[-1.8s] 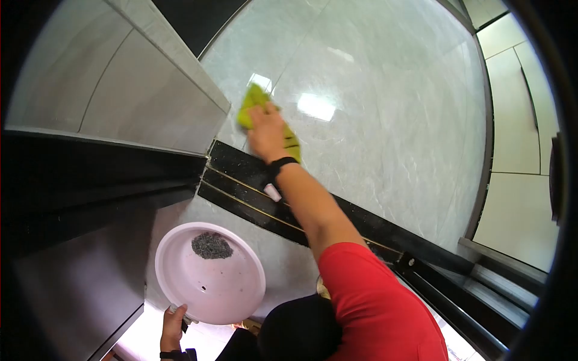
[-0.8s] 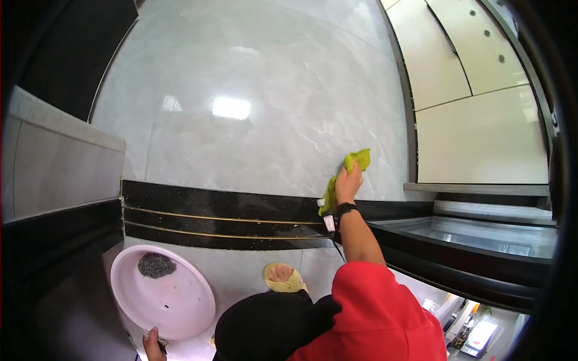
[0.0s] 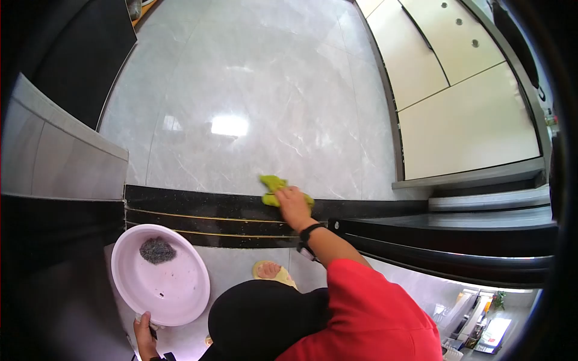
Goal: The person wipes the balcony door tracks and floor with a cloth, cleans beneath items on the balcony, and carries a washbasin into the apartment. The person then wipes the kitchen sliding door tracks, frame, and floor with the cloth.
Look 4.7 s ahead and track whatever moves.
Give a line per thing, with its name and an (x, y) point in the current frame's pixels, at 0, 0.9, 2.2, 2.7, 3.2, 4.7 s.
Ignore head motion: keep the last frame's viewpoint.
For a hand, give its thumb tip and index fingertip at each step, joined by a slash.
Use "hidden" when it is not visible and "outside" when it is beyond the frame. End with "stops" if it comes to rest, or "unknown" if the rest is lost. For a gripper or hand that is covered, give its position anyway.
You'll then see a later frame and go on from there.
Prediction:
green cleaning cloth: (278, 191) (144, 292) (171, 210) (204, 247) (356, 284) (269, 274)
black-framed sliding glass door: (452, 248) (452, 248) (452, 248) (452, 248) (452, 248) (380, 268)
right hand: (282, 202)/(276, 193) (140, 282)/(127, 271) (173, 213)/(165, 200) (196, 241)/(191, 234) (346, 265)/(348, 266) (266, 273)/(267, 254)

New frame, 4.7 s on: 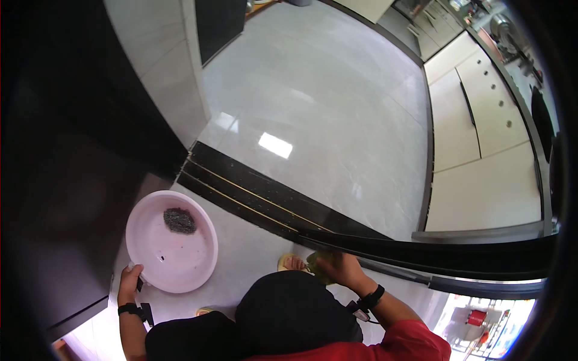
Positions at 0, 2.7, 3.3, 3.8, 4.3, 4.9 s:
green cleaning cloth: (321, 265) hidden (433, 281) (432, 285) (491, 287) (531, 280)
pink plastic washbasin: (172, 241) hidden (270, 245) hidden hidden hidden
black-framed sliding glass door: (433, 259) (360, 166) (398, 171) (411, 179) (430, 185) hidden

